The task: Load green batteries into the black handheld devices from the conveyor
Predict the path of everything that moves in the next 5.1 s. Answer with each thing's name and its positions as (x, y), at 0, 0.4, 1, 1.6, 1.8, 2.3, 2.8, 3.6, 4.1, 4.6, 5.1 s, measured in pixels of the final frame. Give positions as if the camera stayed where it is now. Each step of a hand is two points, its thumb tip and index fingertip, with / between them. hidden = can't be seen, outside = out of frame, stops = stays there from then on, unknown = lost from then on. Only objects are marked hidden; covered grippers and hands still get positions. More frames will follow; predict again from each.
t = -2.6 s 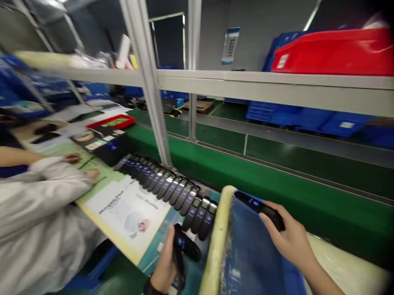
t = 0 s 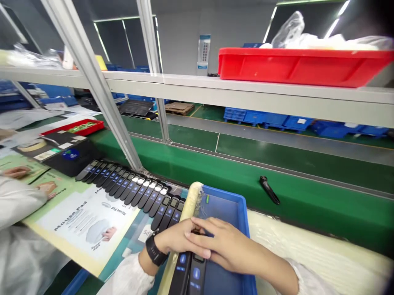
black handheld device: (197, 270) (197, 202) (229, 171) (330, 193) stops
black handheld device: (180, 273) (165, 251) (178, 244) (192, 204) (208, 198) (252, 167) (267, 173) (304, 189) stops
black handheld device: (177, 215) (177, 215) (177, 215) (177, 215) (177, 215) (177, 215) (179, 211) (215, 193) (257, 176) (281, 186) (281, 186)
black handheld device: (169, 213) (169, 213) (169, 213) (169, 213) (169, 213) (169, 213) (169, 213) (174, 204) (175, 202) (202, 206) (215, 184)
black handheld device: (161, 211) (161, 211) (161, 211) (161, 211) (161, 211) (161, 211) (161, 211) (161, 211) (161, 211) (161, 211) (164, 201)
left hand: (212, 260)/(213, 245) (175, 226)/(175, 234) (183, 225)/(180, 235) (174, 194)/(179, 203) (201, 204)/(202, 208) (177, 222)/(171, 213) (175, 221)/(173, 218) (182, 214)/(179, 199) (170, 216)/(169, 209) (184, 217)/(191, 208) (170, 210)/(165, 199)
right hand: (204, 252)/(185, 236) (209, 215)/(211, 213) (235, 176)/(239, 171) (216, 204)/(213, 198) (209, 216)/(202, 208) (239, 186)/(245, 172) unknown

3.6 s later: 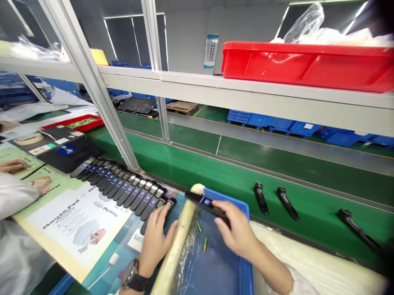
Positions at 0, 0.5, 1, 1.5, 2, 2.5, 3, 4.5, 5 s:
black handheld device: (208, 205) (258, 184) (285, 205) (285, 205) (285, 205) (285, 205) (285, 205) hidden hidden
black handheld device: (167, 209) (169, 206) (196, 215) (210, 192) (267, 196) (279, 213) (279, 213) hidden hidden
black handheld device: (154, 212) (154, 212) (154, 212) (159, 204) (161, 207) (203, 230) (225, 197) hidden hidden
black handheld device: hidden hidden hidden hidden hidden hidden hidden (231, 194) (280, 192)
black handheld device: hidden hidden hidden hidden hidden hidden hidden (177, 213) (195, 212)
left hand: (175, 220)/(173, 203) (163, 220)/(163, 212) (177, 224)/(185, 215) (164, 214)/(159, 202) (158, 216)/(158, 205) (191, 230)/(199, 221) (157, 206)/(153, 197) (171, 216)/(172, 206) unknown
right hand: (215, 215)/(211, 202) (260, 174)/(262, 179) (224, 209)/(223, 191) (221, 205)/(218, 192) (264, 183)/(268, 190) (206, 241)/(199, 219) (233, 197)/(235, 192) (227, 194)/(227, 186) (262, 189)/(268, 188)

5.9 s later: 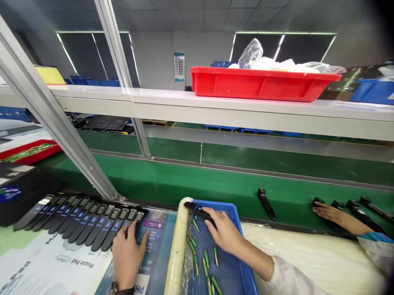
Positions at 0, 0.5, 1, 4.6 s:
black handheld device: (200, 212) (248, 197) (256, 207) hidden
black handheld device: (137, 223) (154, 221) (181, 228) hidden
left hand: (145, 230)/(136, 221) (150, 232)/(150, 220) (167, 235)/(170, 222) (120, 229)/(119, 223)
right hand: (214, 220)/(208, 209) (247, 192)/(251, 188) (194, 236)/(186, 222) (237, 188)/(240, 188)

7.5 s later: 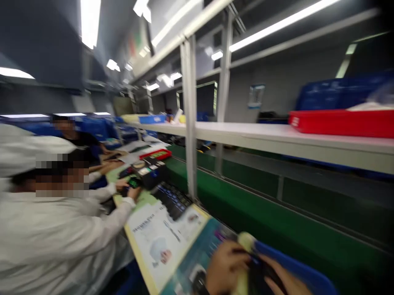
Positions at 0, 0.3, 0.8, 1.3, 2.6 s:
black handheld device: (259, 269) (276, 260) (377, 287) outside outside
black handheld device: hidden (192, 208) (199, 213) (258, 258) outside
black handheld device: hidden hidden hidden (182, 208) (276, 246)
left hand: (239, 262)/(241, 250) (195, 218)/(189, 210) (188, 217)/(189, 214) (229, 249)/(234, 239) (210, 240)/(208, 226)

